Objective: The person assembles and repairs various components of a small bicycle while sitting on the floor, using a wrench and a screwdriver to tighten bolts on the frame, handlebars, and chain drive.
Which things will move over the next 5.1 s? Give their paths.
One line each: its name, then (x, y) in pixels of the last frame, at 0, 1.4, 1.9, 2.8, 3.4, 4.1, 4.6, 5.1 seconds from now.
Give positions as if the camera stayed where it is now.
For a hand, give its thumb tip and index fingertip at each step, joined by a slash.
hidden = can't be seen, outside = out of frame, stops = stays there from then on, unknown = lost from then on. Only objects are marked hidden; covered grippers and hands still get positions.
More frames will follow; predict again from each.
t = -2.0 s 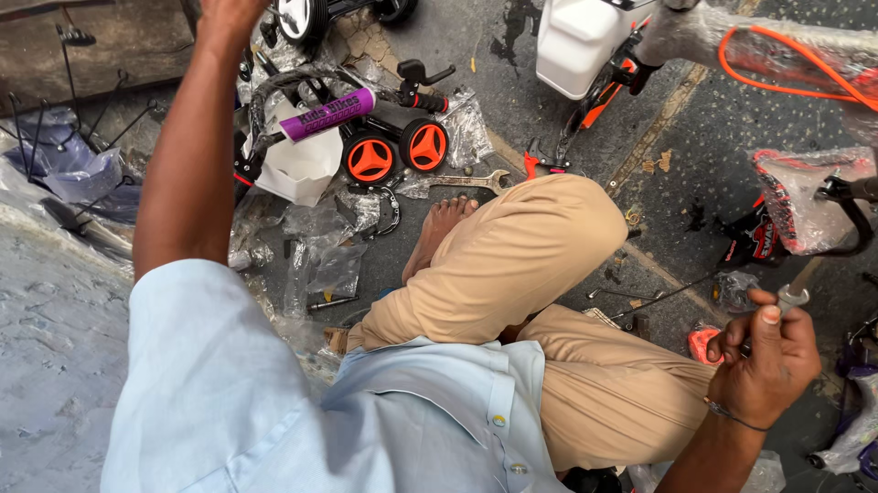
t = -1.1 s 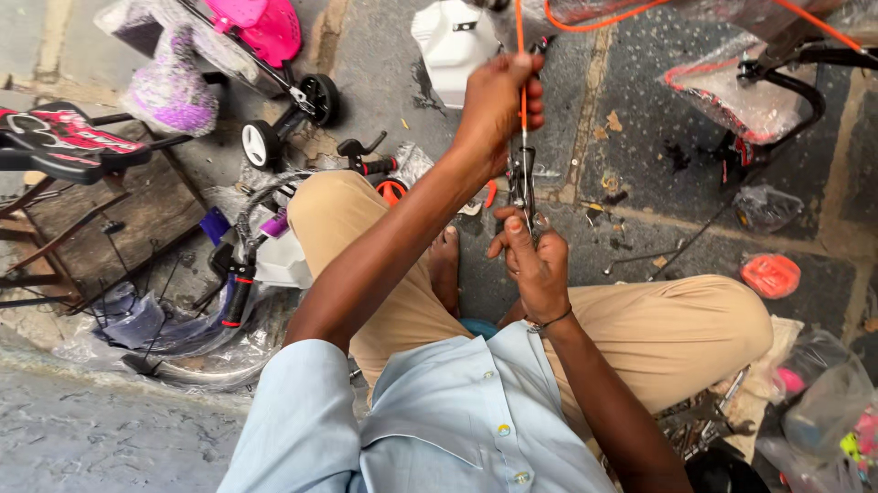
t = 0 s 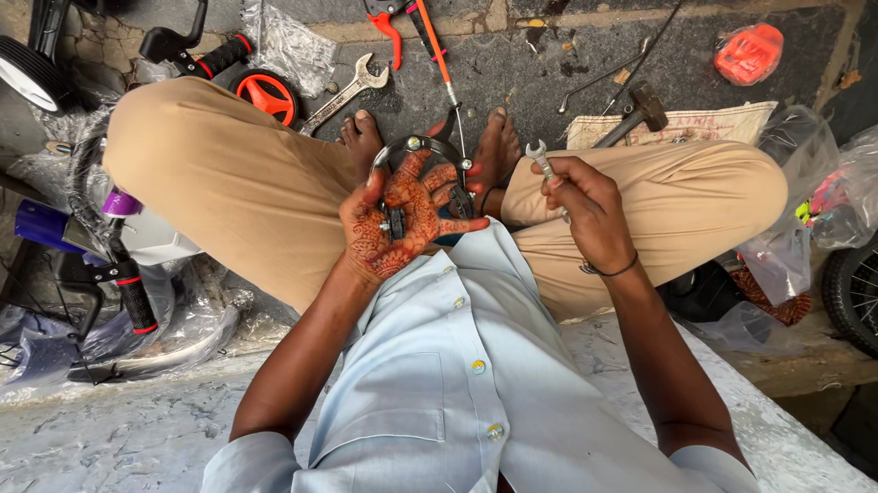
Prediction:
small silver wrench: (551, 179) (483, 160) (459, 159) (449, 169) outside outside (485, 220) (541, 169)
black U-shaped brake caliper: (423, 167) (416, 163) (412, 157) (412, 154) (382, 143) (450, 203) (436, 183) (438, 186)
orange brake cable: (434, 44) (450, 28) (441, 28) (435, 21) outside outside (173, 82) (173, 82)
left hand: (367, 171)/(441, 133) (387, 158)/(434, 147) (368, 143)/(426, 141) (366, 140)/(424, 134) (356, 180)/(408, 100) (457, 215)/(468, 179) (448, 225)/(445, 150) (457, 229)/(448, 140)
right hand: (553, 173)/(545, 164) (504, 163)/(483, 155) (461, 170)/(467, 148) (462, 171)/(457, 156) outside/(408, 10) (390, 9)/outside (498, 189)/(494, 150) (502, 155)/(502, 135)

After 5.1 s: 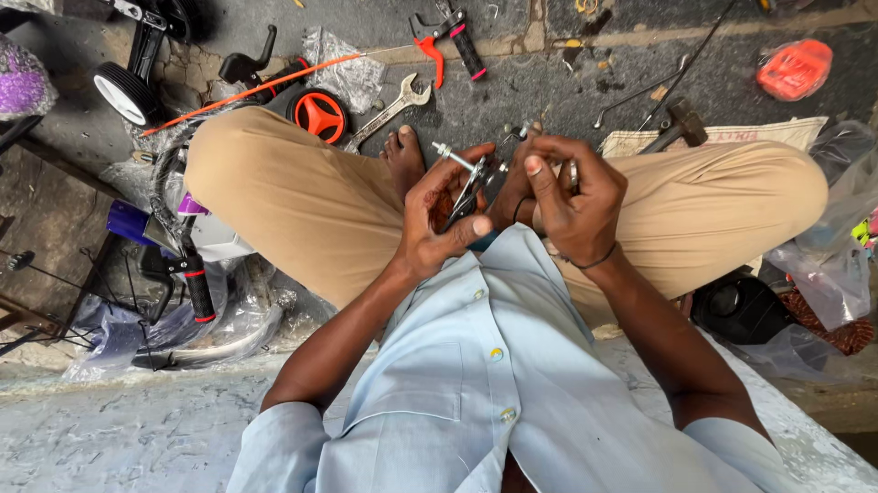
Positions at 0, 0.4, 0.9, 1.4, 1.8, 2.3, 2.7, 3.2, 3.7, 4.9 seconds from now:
small silver wrench: (572, 175) (540, 139) (550, 132) (540, 134) (540, 134) (536, 133) (539, 133) (570, 154) outside (586, 131)
black U-shaped brake caliper: (473, 189) (487, 200) (498, 189) (501, 192) (501, 192) (498, 186) (499, 189) (512, 188) (471, 132) (467, 173)
left hand: (489, 227)/(484, 148) (509, 246)/(497, 168) (517, 231)/(504, 157) (520, 231)/(506, 160) (520, 232)/(504, 162) (518, 229)/(499, 157) (518, 233)/(503, 159) (521, 245)/(519, 154) (441, 133)/(442, 147) (431, 174)/(440, 189)
right hand: (535, 162)/(536, 143) (518, 137)/(550, 143) (523, 138)/(544, 140) (517, 131)/(542, 147) (522, 132)/(548, 151) (513, 131)/(536, 145) (520, 126)/(540, 150) (535, 160)/(528, 144) (744, 182)/(759, 164) (821, 236)/(804, 238)

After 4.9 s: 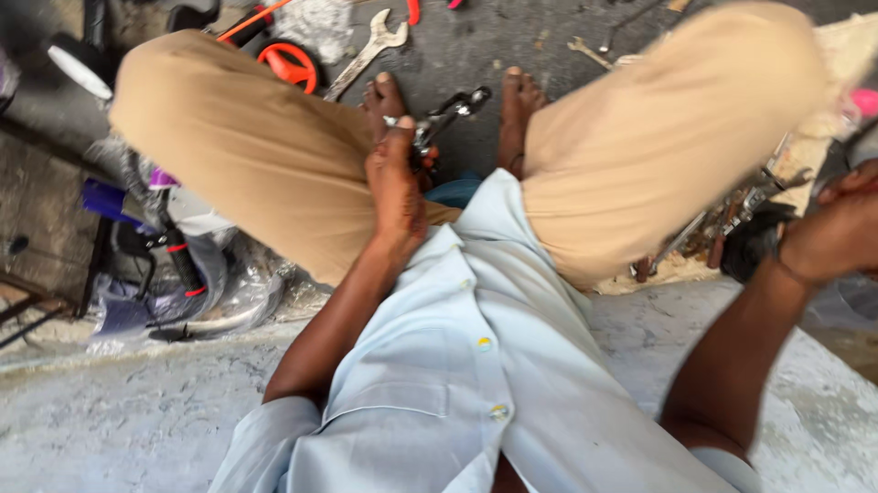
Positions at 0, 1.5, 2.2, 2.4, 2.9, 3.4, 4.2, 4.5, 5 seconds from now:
small silver wrench: (591, 53) (591, 53) (591, 53) (591, 53) (591, 53) (591, 53) outside (445, 122) (480, 180)
black U-shaped brake caliper: (442, 119) (432, 122) (431, 121) (435, 124) (405, 111) (412, 107) (433, 116) (431, 119) (419, 185)
red-handled screwdriver: hidden (453, 197) (456, 211) (446, 205) (442, 197) (437, 139) (429, 60) stops
left hand: (401, 123)/(414, 140) (402, 120)/(422, 146) (396, 117)/(419, 147) (400, 120)/(412, 152) (377, 114)/(324, 88) (397, 113)/(408, 113) (439, 129)/(435, 97) (429, 129)/(428, 86) (449, 193)/(460, 138)
right hand: (865, 151)/(844, 156) (464, 211)/(463, 188) (463, 223)/(466, 213) (449, 224)/(459, 200) (444, 210)/(453, 192) (507, 50)/(510, 47) outside (450, 131)/(459, 136) (485, 185)/(488, 179)

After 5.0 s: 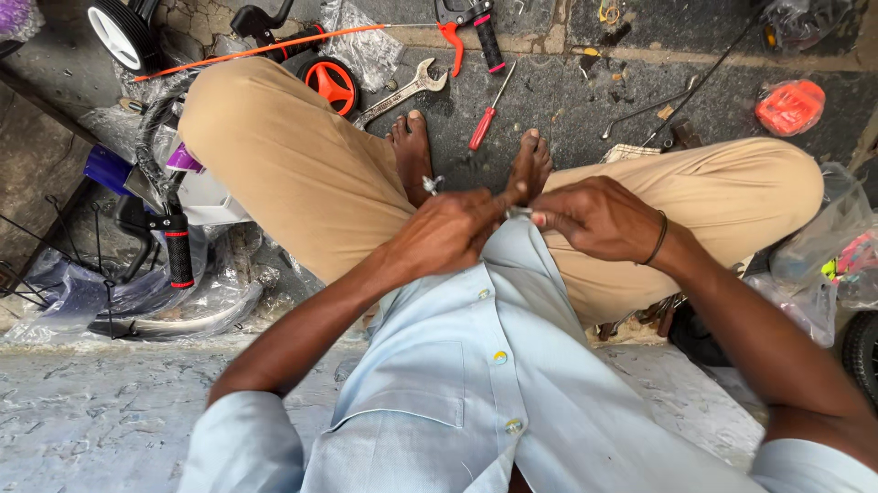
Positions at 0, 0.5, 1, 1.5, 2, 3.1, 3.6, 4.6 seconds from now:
small silver wrench: (527, 212) (469, 220) (461, 211) (462, 198) (502, 213) (537, 198) (530, 172) (507, 185)
black U-shaped brake caliper: (469, 205) (452, 234) (451, 229) (450, 224) (479, 182) (501, 206) (484, 187) (471, 218)
left hand: (497, 218)/(518, 171) (465, 249)/(468, 221) (466, 244)/(467, 219) (461, 235)/(460, 211) (482, 202)/(477, 146) (480, 226)/(492, 149) (481, 208)/(489, 160) (465, 175)/(483, 197)
right hand: (533, 217)/(533, 212) (472, 232)/(486, 218) (471, 222)/(480, 211) (476, 212)/(471, 197) (502, 209)/(493, 215) (505, 209)/(512, 196) (513, 185)/(523, 167) (506, 189)/(509, 179)

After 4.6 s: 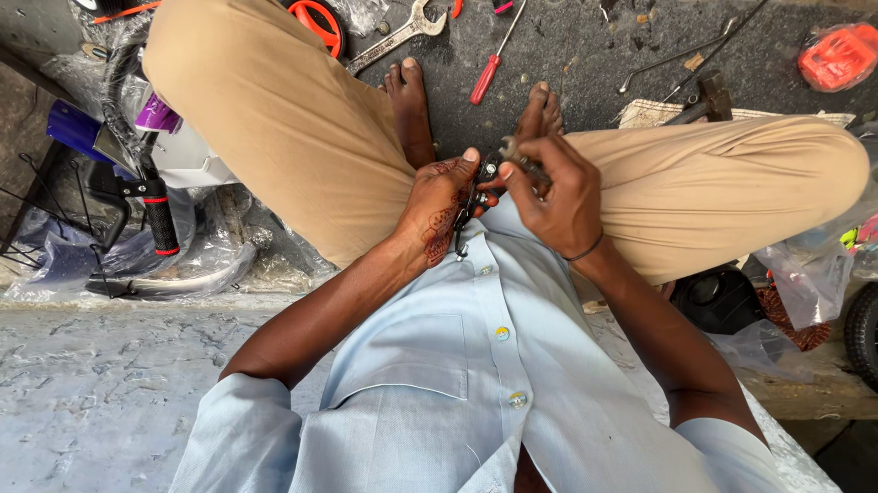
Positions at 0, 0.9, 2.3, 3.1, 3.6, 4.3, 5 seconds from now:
small silver wrench: (520, 160) (497, 181) (509, 184) (514, 176) (504, 177) (508, 174) (515, 176)
left hand: (472, 147)/(491, 171) (466, 146)/(488, 173) (485, 155)/(506, 184) (488, 155)/(510, 181) (465, 158)/(488, 166) (472, 143)/(493, 193) (478, 137)/(499, 183)
right hand: (518, 164)/(521, 153) (512, 177)/(505, 160) (538, 174)/(505, 168) (546, 165)/(523, 164) (523, 180)/(518, 175) (526, 171)/(534, 157) (497, 178)/(516, 175)

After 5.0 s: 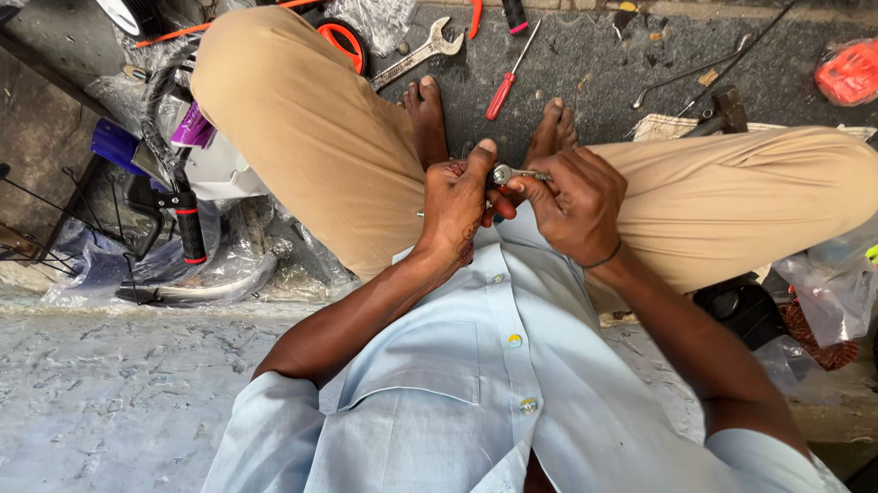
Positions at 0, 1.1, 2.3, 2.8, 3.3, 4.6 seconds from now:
small silver wrench: (525, 175) (541, 202) (591, 129) (557, 181) (505, 198) (521, 185)
black U-shaped brake caliper: (488, 199) (506, 222) (515, 157) (495, 165) (489, 211) (494, 206)
left hand: (489, 139)/(510, 184) (513, 175)/(529, 212) (444, 70)/(482, 89) (495, 110)/(505, 150) (478, 154)/(502, 174) (468, 147)/(509, 168)
right hand: (508, 178)/(527, 175) (549, 213)/(547, 189) (562, 144)/(552, 159) (570, 183)/(568, 165) (508, 211)/(510, 228) (506, 192)/(518, 181)

